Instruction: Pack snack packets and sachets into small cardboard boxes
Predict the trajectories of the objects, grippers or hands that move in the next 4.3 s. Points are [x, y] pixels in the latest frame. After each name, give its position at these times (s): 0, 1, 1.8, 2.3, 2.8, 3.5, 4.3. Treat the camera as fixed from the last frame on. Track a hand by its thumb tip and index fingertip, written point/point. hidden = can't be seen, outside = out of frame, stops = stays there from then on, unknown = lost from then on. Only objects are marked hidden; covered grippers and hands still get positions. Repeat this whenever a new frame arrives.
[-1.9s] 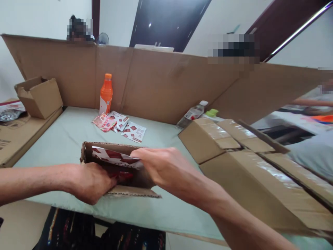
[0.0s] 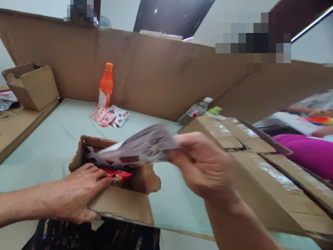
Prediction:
small cardboard box with tape: [116, 177] [115, 182] [115, 183] [116, 172] [113, 172] [107, 171] [111, 170]
white Super Meal sachet: [94, 154] hidden hidden hidden hidden [100, 166] [100, 166]
white Super Meal sachet: [138, 148] [103, 161] [98, 152] [118, 140] [113, 141] [111, 161] [111, 161]
red snack packet: [117, 177] hidden [113, 176] [117, 172] [112, 173] [103, 176] [103, 176]
left hand: [95, 216]/[116, 182] [93, 214]/[112, 184] [91, 211]/[115, 182] [111, 175]/[112, 156] unknown
right hand: [161, 148]/[160, 148] [123, 158]/[114, 159] [127, 148]/[121, 156] [147, 145]/[135, 146] [136, 149]/[127, 151] [156, 154]/[148, 152] [135, 150]/[132, 142]

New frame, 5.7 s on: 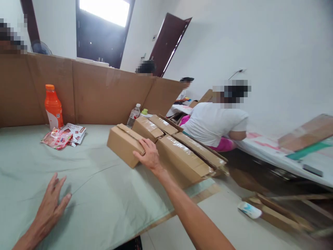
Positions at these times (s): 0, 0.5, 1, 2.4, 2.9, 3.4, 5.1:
small cardboard box with tape: [126, 144] [135, 140] stops
white Super Meal sachet: [75, 133] [75, 133] [75, 133] [75, 133] [77, 139] [86, 144] [48, 167]
left hand: [66, 193]/[66, 179] [72, 209]/[76, 196] outside outside/[26, 173] [47, 171]/[55, 168] [51, 171]/[55, 169] [54, 174]/[58, 172]
right hand: [135, 151]/[136, 140] [106, 172]/[104, 166] [80, 183]/[78, 175] [87, 159]/[89, 158] [81, 134]/[83, 133] [99, 145]/[104, 145] [73, 172]/[70, 174]

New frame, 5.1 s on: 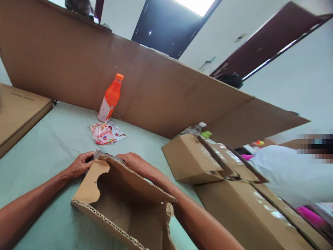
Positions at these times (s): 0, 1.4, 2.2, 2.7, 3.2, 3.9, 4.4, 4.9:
small cardboard box with torn flaps: [125, 205] [126, 204] [127, 207] [126, 192] [129, 206] [124, 206] [125, 208] [125, 209]
white Super Meal sachet: [106, 156] [115, 216] [126, 241] [119, 213] [136, 228] [136, 237] [135, 244] [133, 247]
pink snack packet: [102, 133] [102, 133] [102, 133] [102, 134] [128, 136] [119, 171] [110, 207] [110, 208]
white Super Meal sachet: [117, 131] [117, 131] [117, 131] [117, 131] [117, 131] [117, 131] [117, 131] [115, 138]
left hand: [101, 161]/[102, 159] [90, 227]/[95, 231] [85, 230]/[86, 236] [91, 228]/[91, 239] [89, 226]/[94, 239] [89, 232]/[98, 230] [94, 242]/[103, 243] unknown
right hand: [122, 168]/[118, 169] [122, 210]/[115, 205] [137, 231]/[120, 226] [110, 131]/[111, 130] [130, 137]/[130, 137] [119, 203]/[113, 205] [130, 136]/[128, 136] [116, 135]/[116, 134]

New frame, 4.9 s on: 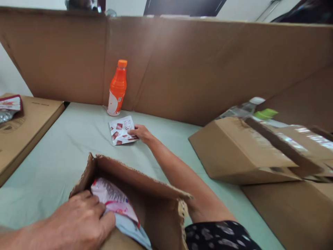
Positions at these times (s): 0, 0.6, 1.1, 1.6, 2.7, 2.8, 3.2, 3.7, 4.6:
small cardboard box with torn flaps: [129, 205] [129, 207] [126, 210] [133, 201] [142, 195] [164, 197] outside [323, 231] outside
pink snack packet: [112, 201] [112, 203] [115, 209] [115, 209] hidden hidden hidden hidden hidden
white Super Meal sachet: [123, 131] [111, 178] [124, 188] [124, 188] hidden hidden hidden hidden hidden
right hand: [124, 127]/[125, 127] [139, 204]/[130, 199] outside/[207, 235] [166, 221]/[176, 193] [164, 233]/[163, 190] [198, 248]/[203, 207] outside outside [170, 230]/[172, 211]

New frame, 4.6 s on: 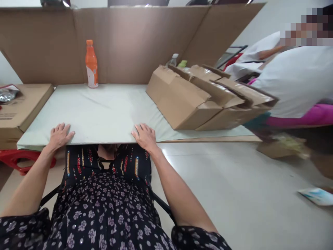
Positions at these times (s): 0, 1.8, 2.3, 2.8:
small cardboard box with torn flaps: [188, 104] [188, 104] [188, 104] [186, 98]
right hand: [133, 132]/[135, 126] [121, 130]/[123, 126] [120, 139]/[119, 134] [190, 103]/[196, 105]

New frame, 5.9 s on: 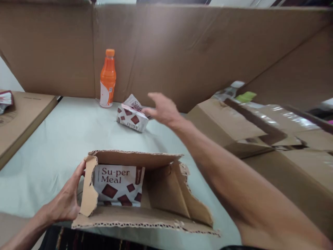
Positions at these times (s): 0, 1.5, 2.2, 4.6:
small cardboard box with tape: [226, 128] [226, 128] [226, 128] [210, 145]
small cardboard box with torn flaps: [143, 191] [135, 189] [138, 186] [45, 90]
white Super Meal sachet: [119, 185] [119, 185] [116, 191] [127, 138]
left hand: [92, 214]/[81, 160] [100, 219]/[89, 163] [99, 216]/[89, 160] [87, 184]/[94, 165]
right hand: [145, 110]/[145, 100] [138, 175]/[135, 178] [129, 180]/[124, 182] [234, 144]/[228, 137]

